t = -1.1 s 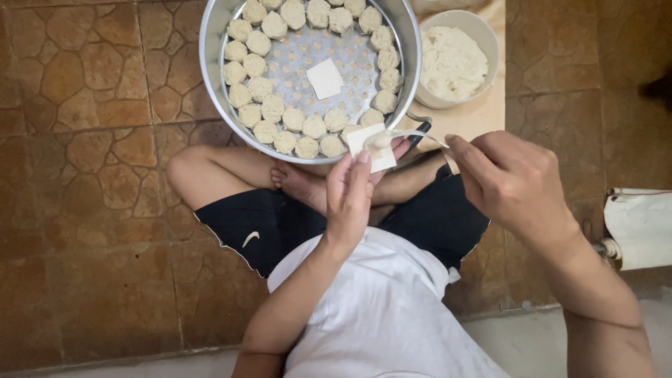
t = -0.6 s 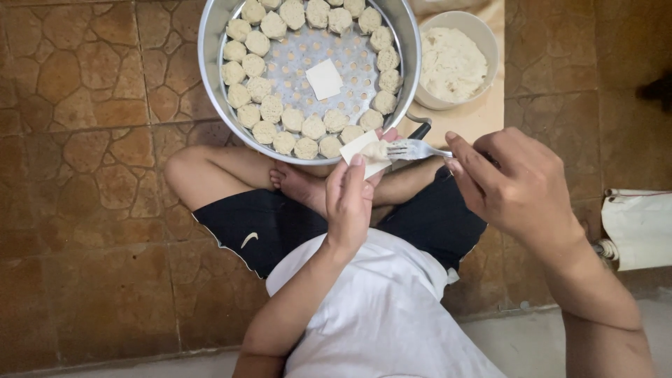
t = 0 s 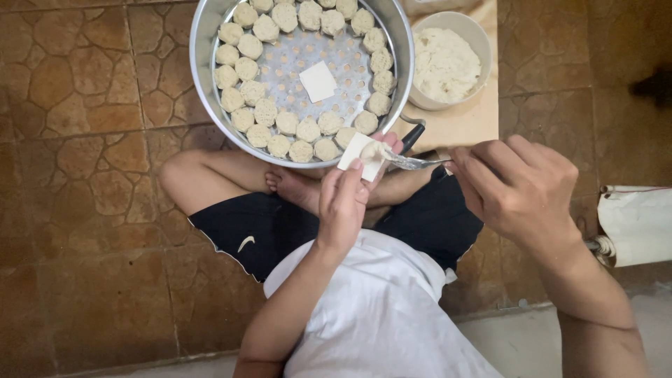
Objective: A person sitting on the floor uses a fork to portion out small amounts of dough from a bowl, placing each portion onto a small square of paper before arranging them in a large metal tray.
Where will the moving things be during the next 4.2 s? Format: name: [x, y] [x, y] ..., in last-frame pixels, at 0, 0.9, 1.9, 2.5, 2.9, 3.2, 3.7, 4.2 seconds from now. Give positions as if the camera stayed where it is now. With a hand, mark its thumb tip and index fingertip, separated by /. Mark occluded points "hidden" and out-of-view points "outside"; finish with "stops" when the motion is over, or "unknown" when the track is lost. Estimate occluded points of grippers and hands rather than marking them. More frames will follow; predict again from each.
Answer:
metal fork: [422, 163] [433, 154] [434, 159] [427, 172] [429, 173] [434, 168] [438, 157] [437, 147]
white paper square with dough: [363, 156] [371, 160] [370, 165] [371, 165] [374, 166] [377, 167] [380, 169] [386, 165]
left hand: [362, 163]/[382, 136] [363, 161]/[384, 158] [362, 158]/[385, 141] [364, 167]/[385, 145] [367, 159]/[390, 139] [371, 162]/[390, 140] [371, 163]/[391, 142] [369, 163]/[389, 146]
right hand: [447, 149]/[465, 163] [448, 147]/[466, 161] [455, 158]/[452, 150] [452, 160]/[468, 168] [451, 158]/[466, 167] [452, 158]/[459, 158] [459, 154]/[475, 173] [479, 153]/[463, 145]

